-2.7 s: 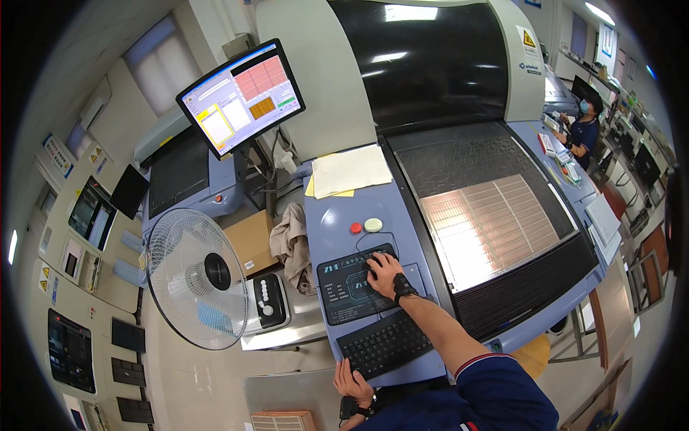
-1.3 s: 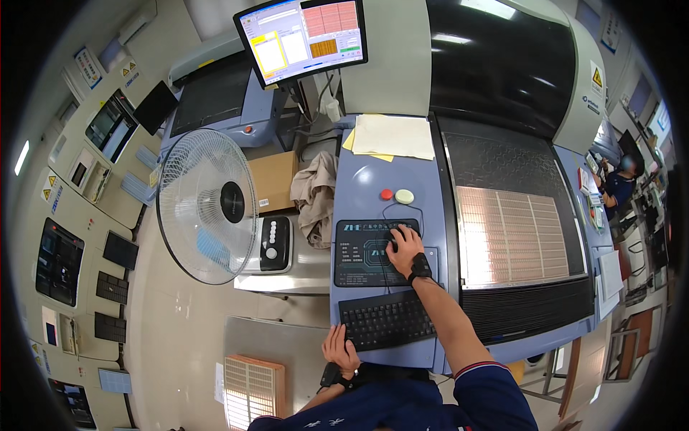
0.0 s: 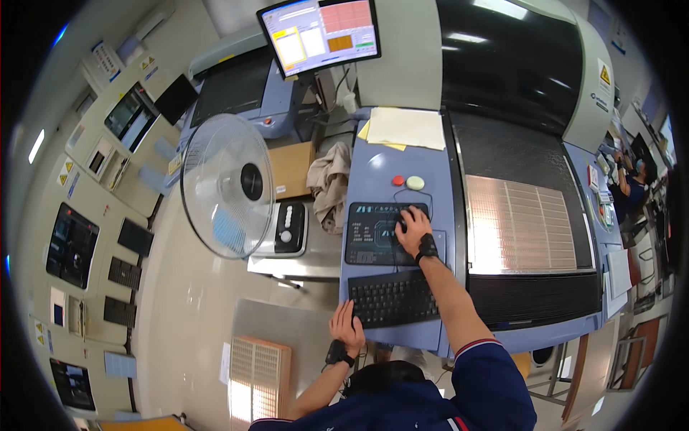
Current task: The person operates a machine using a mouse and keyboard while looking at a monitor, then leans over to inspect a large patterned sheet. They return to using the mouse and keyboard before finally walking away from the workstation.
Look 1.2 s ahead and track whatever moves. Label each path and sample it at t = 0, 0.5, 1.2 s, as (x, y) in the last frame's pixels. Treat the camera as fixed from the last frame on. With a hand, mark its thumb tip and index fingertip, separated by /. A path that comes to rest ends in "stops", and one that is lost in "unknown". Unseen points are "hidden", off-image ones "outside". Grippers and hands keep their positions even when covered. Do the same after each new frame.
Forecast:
left hand: (356, 317)/(352, 302) (346, 374)/(349, 371) (392, 389)/(393, 377)
right hand: (399, 224)/(404, 211) (472, 267)/(481, 254) (531, 338)/(537, 328)

